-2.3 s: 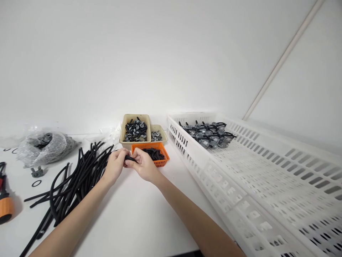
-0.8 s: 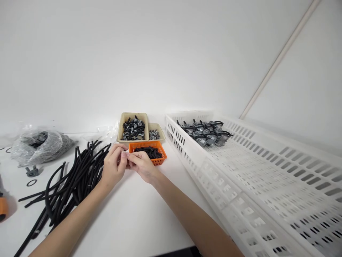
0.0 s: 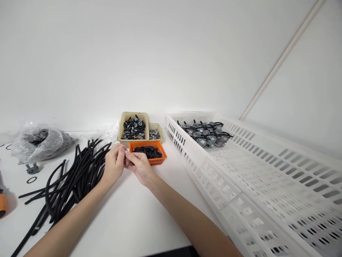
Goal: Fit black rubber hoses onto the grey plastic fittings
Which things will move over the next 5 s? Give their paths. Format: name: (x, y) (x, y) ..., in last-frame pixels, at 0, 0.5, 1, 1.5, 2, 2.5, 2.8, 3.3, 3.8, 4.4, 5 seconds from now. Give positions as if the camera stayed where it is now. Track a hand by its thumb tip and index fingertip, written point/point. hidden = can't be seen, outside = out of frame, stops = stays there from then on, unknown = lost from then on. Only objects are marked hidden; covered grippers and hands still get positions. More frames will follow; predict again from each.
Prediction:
left hand: (123, 147)/(127, 154) (123, 147)/(126, 156) (131, 155)/(129, 151) (130, 155)/(128, 152) (125, 151)/(127, 157) (125, 148)/(128, 157) (125, 148)/(128, 156) (126, 147)/(127, 160) (132, 153)/(131, 152) (127, 149)/(129, 162) (125, 149)/(128, 157)
right hand: (126, 151)/(129, 163) (126, 153)/(131, 165) (132, 148)/(138, 160) (132, 150)/(131, 157) (128, 153)/(133, 162) (128, 153)/(134, 164) (128, 153)/(133, 164) (127, 153)/(133, 163) (131, 149)/(134, 156) (127, 151)/(134, 163) (127, 151)/(133, 164)

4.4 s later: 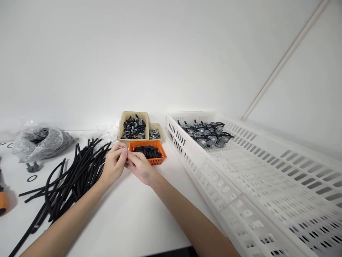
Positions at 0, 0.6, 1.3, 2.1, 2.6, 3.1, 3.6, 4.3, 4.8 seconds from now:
left hand: (126, 149)/(128, 161) (124, 148)/(127, 157) (125, 149)/(126, 158) (126, 149)/(128, 155) (125, 150)/(125, 155) (126, 150)/(125, 159) (125, 149)/(124, 159) (127, 151)/(126, 156) (129, 145)/(126, 156)
right hand: (126, 150)/(133, 163) (126, 150)/(132, 164) (124, 153)/(130, 165) (121, 156)/(124, 164) (122, 157)/(127, 165) (123, 154)/(125, 164) (125, 153)/(129, 164) (121, 156)/(127, 165) (124, 153)/(125, 159)

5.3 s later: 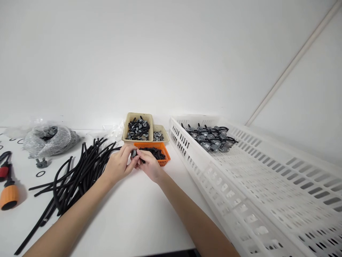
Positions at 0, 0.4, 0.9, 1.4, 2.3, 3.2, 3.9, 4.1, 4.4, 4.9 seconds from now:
left hand: (136, 154)/(137, 150) (138, 158)/(135, 154) (130, 154)/(128, 158) (130, 148)/(130, 163) (130, 150)/(128, 160) (130, 150)/(127, 162) (136, 149)/(137, 146) (134, 149)/(134, 146) (131, 151)/(128, 151) (127, 146)/(126, 159)
right hand: (137, 150)/(139, 160) (135, 150)/(139, 162) (131, 153)/(131, 163) (130, 149)/(130, 159) (130, 149)/(130, 159) (130, 150)/(129, 159) (140, 144)/(136, 157) (137, 147)/(135, 156) (132, 150)/(134, 160) (132, 151)/(132, 156)

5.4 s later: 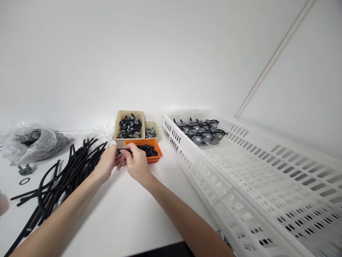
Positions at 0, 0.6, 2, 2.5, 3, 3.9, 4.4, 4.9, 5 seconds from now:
grey plastic fitting with short black hose: (119, 152) (118, 152) (145, 131) (140, 132) hidden hidden hidden hidden hidden
grey plastic fitting with short black hose: hidden hidden hidden hidden (125, 128) (125, 145) (121, 149) (124, 153) (126, 154)
left hand: (120, 147)/(121, 157) (121, 147)/(120, 159) (122, 145)/(123, 149) (125, 147)/(125, 153) (125, 147)/(125, 152) (126, 148)/(126, 141) (124, 151)/(122, 142) (122, 155)/(125, 147) (123, 156)/(126, 148)
right hand: (123, 150)/(121, 152) (124, 150)/(121, 151) (141, 131)/(141, 130) (138, 133)/(135, 132) (126, 130)/(124, 129) (128, 144)/(127, 142) (126, 148)/(122, 148) (125, 143)/(125, 152) (125, 142)/(126, 155)

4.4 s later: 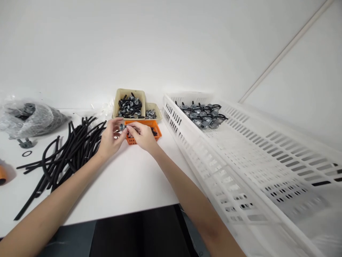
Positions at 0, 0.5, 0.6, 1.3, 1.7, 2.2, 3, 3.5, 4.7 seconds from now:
grey plastic fitting with short black hose: (122, 127) (126, 131) (128, 132) (121, 134) (120, 133) (120, 132) (119, 132) (118, 134) (124, 127)
left hand: (126, 129)/(123, 121) (124, 133)/(127, 126) (125, 134)/(128, 127) (119, 129)/(120, 136) (118, 126)/(121, 135) (119, 128)/(121, 133) (122, 129)/(121, 136) unknown
right hand: (128, 126)/(124, 127) (128, 121)/(127, 130) (128, 120)/(128, 133) (117, 125)/(122, 136) (118, 127)/(120, 137) (119, 128)/(119, 138) (117, 129)/(117, 137) (116, 132)/(118, 138) (127, 122)/(125, 132)

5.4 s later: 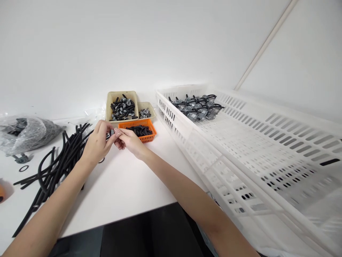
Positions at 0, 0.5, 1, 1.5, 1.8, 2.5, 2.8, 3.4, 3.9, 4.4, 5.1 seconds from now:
left hand: (117, 132)/(113, 130) (107, 126)/(112, 138) (110, 131)/(112, 140) (115, 127)/(114, 139) (115, 129)/(117, 138) (114, 130)/(112, 141) (113, 132)/(110, 141) (105, 123)/(110, 131) (110, 125)/(113, 130) (106, 124)/(113, 132) (119, 131)/(119, 131)
right hand: (112, 128)/(117, 139) (107, 129)/(110, 141) (108, 136)/(109, 142) (109, 135)/(112, 142) (112, 129)/(114, 138) (106, 136)/(116, 144) (108, 139)/(116, 145) (112, 132)/(116, 136) (130, 123)/(129, 125) (116, 134)/(115, 131) (118, 127)/(122, 129)

